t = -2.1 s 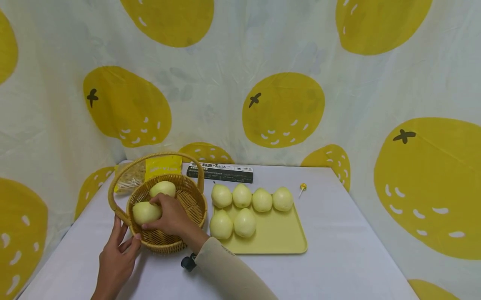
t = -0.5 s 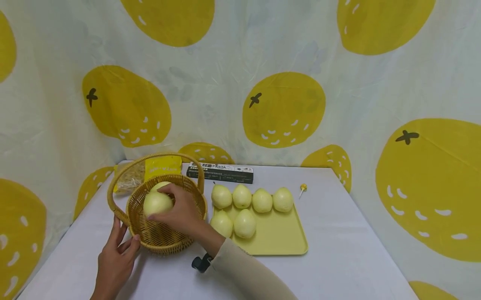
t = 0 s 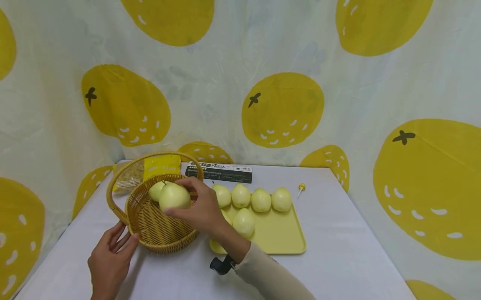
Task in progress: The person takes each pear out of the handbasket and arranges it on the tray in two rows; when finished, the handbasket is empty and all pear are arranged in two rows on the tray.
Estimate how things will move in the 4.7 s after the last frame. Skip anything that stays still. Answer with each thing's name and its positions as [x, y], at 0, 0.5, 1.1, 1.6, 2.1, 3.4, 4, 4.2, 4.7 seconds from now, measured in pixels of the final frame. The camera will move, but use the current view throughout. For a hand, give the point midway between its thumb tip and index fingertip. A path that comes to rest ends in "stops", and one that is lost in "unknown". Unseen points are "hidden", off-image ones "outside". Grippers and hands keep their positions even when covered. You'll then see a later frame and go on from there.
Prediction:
pale yellow pear: [174, 198] [194, 198] [228, 199] [251, 202] [266, 210] [266, 224] stops
right hand: [173, 198] [194, 196] [231, 197] [255, 201] [270, 208] [271, 222] [272, 223] [272, 222] [275, 209]

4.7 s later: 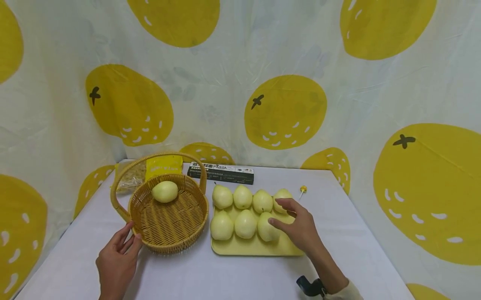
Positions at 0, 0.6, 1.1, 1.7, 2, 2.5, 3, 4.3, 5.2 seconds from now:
pale yellow pear: [165, 192] [165, 192] [165, 192] [165, 192] [165, 192] [165, 192] [165, 192] [169, 202] [163, 194]
right hand: [277, 211] [249, 201] [216, 200] [182, 196] [173, 194] [165, 189] [164, 191] [167, 205] [162, 195]

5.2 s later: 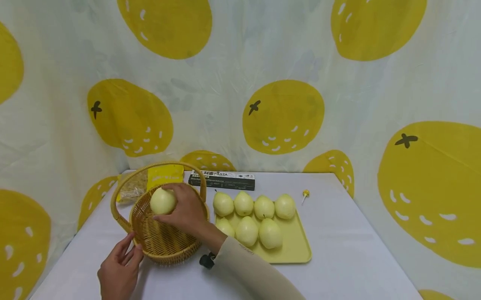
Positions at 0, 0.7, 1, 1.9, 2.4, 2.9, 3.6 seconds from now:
pale yellow pear: [163, 202] [186, 207] [202, 209] [253, 218] [277, 221] [291, 223] [293, 233]
right hand: [161, 204] [186, 207] [203, 208] [256, 217] [282, 219] [295, 220] [295, 231]

